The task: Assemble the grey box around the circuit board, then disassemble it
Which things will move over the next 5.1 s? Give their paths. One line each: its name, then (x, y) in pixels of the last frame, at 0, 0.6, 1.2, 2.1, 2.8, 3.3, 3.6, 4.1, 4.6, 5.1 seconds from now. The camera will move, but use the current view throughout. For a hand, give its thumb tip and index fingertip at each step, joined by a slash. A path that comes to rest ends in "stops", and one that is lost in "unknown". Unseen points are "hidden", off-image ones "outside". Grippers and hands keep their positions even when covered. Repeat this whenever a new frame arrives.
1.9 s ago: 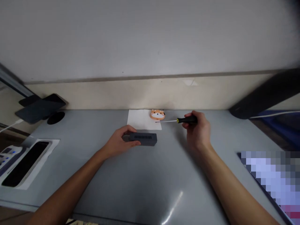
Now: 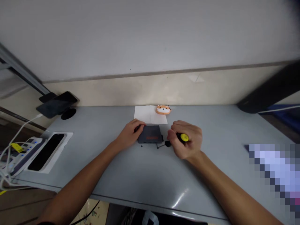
black and yellow screwdriver: (172, 141) (161, 141) (173, 123) (178, 120) (185, 116) (173, 125) (167, 127) (172, 125) (175, 121) (170, 123)
grey box cover with red lettering: (150, 134) (150, 134) (150, 134) (150, 134) (151, 134) (141, 146) (138, 144) (137, 145) (150, 144) (150, 148)
tiny black screw: (142, 146) (141, 146) (148, 130) hidden (143, 117) stops
tiny black screw: hidden hidden hidden hidden hidden (156, 126) (156, 126) (156, 126) (156, 126) (148, 127)
left hand: (144, 126)/(147, 127) (144, 127)/(149, 127) (146, 130)/(149, 131) (140, 117)/(141, 117) (148, 139)/(144, 135) (137, 134)/(137, 134) (137, 131)/(136, 134) (139, 135)/(141, 132) (148, 132)/(146, 132) (145, 127)/(146, 127)
right hand: (168, 131)/(175, 144) (164, 129)/(161, 139) (179, 112)/(174, 120) (185, 109)/(179, 116) (195, 107)/(188, 112) (178, 115)/(175, 123) (171, 118)/(168, 127) (179, 114)/(174, 123) (180, 112)/(175, 121) (176, 113)/(171, 122)

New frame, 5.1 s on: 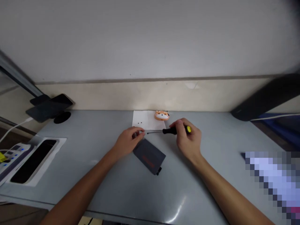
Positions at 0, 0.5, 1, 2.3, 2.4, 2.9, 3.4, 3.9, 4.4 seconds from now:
black and yellow screwdriver: (170, 131) (168, 131) (180, 124) (184, 124) (183, 124) (186, 142) (179, 144) (184, 138) (158, 148)
grey box cover with red lettering: (150, 156) (150, 156) (150, 156) (150, 156) (150, 156) (150, 156) (150, 149) (154, 149) (153, 150)
tiny black screw: (148, 134) (145, 133) hidden (141, 125) stops
left hand: (144, 133)/(145, 133) (145, 135)/(146, 136) (140, 126)/(140, 126) (137, 125)/(140, 122) (136, 125)/(140, 122) (147, 169)/(157, 146) (145, 161)/(151, 137) (149, 161)/(153, 139) (146, 166)/(152, 138)
right hand: (177, 120)/(171, 129) (176, 120)/(170, 129) (190, 113)/(181, 121) (193, 113)/(184, 121) (192, 113)/(184, 121) (181, 125)/(185, 139) (175, 127)/(178, 141) (187, 120)/(185, 133) (160, 140)/(162, 149)

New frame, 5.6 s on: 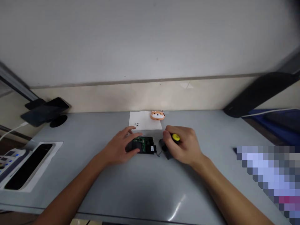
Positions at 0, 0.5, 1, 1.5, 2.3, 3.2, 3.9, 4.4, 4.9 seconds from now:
black and yellow screwdriver: (168, 145) (163, 135) (166, 136) (181, 124) (153, 135) (143, 122) (139, 128) stops
grey box cover with red lettering: (167, 150) (176, 147) stops
green circuit board: (144, 145) (144, 145) (144, 145) (144, 145) (144, 145) (143, 145) (143, 150) (141, 151) (137, 150)
grey box base tray: (137, 148) (139, 148) (139, 148) (139, 148) (139, 148) (138, 147) (137, 152) (135, 154) (133, 155)
tiny black screw: hidden hidden (145, 144) (154, 121) (149, 125) hidden hidden hidden hidden
left hand: (137, 150)/(142, 136) (140, 143)/(142, 141) (140, 142)/(142, 142) (153, 122)/(153, 124) (134, 133)/(135, 138) (135, 137)/(135, 142) (136, 138)/(134, 144) (136, 136)/(134, 144) (121, 123)/(121, 129)
right hand: (166, 133)/(175, 145) (169, 123)/(165, 133) (173, 122)/(167, 133) (192, 115)/(183, 122) (157, 127)/(155, 134) (145, 112)/(141, 112) (144, 116)/(139, 124) (146, 116)/(145, 121) (143, 118)/(139, 126)

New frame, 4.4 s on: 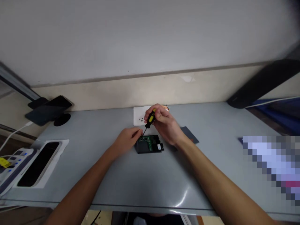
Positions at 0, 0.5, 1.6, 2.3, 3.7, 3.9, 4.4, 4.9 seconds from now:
black and yellow screwdriver: (150, 121) (150, 123) (155, 118) (158, 116) (159, 117) stops
green circuit board: (150, 144) (148, 143) (155, 141) stops
grey box base tray: (144, 147) (144, 147) (149, 144) stops
left hand: (142, 131)/(140, 138) (127, 118)/(127, 124) (143, 133)/(146, 136) stops
right hand: (154, 109)/(153, 114) (151, 111)/(147, 120) (161, 102)/(153, 111) (163, 102)/(157, 110) (163, 105)/(158, 116) (163, 105)/(158, 117) stops

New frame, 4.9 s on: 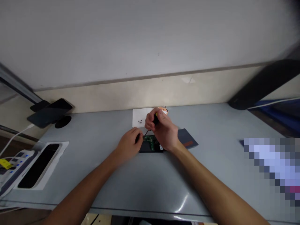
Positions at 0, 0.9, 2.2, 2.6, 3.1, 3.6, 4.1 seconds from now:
black and yellow screwdriver: (155, 121) (156, 122) (173, 113) (182, 111) (202, 105) (177, 131) (173, 127)
grey box cover with red lettering: (187, 139) (187, 139) (187, 139) (187, 139) (187, 139) (176, 142) (173, 137)
green circuit board: (152, 143) (152, 143) (152, 144) (152, 144) (152, 144) (147, 138) (163, 162)
tiny black screw: hidden hidden (143, 134) (152, 119) (155, 121) stops
left hand: (141, 136)/(143, 139) (141, 136)/(143, 139) (141, 135)/(143, 135) (151, 120)/(152, 121) (157, 129)/(158, 125) (152, 145)/(153, 130) (169, 174)/(172, 159)
right hand: (158, 109)/(154, 121) (158, 110)/(156, 121) (180, 99)/(174, 112) (189, 98)/(182, 109) (210, 90)/(201, 102) (174, 141)/(175, 138) (169, 135)/(170, 133)

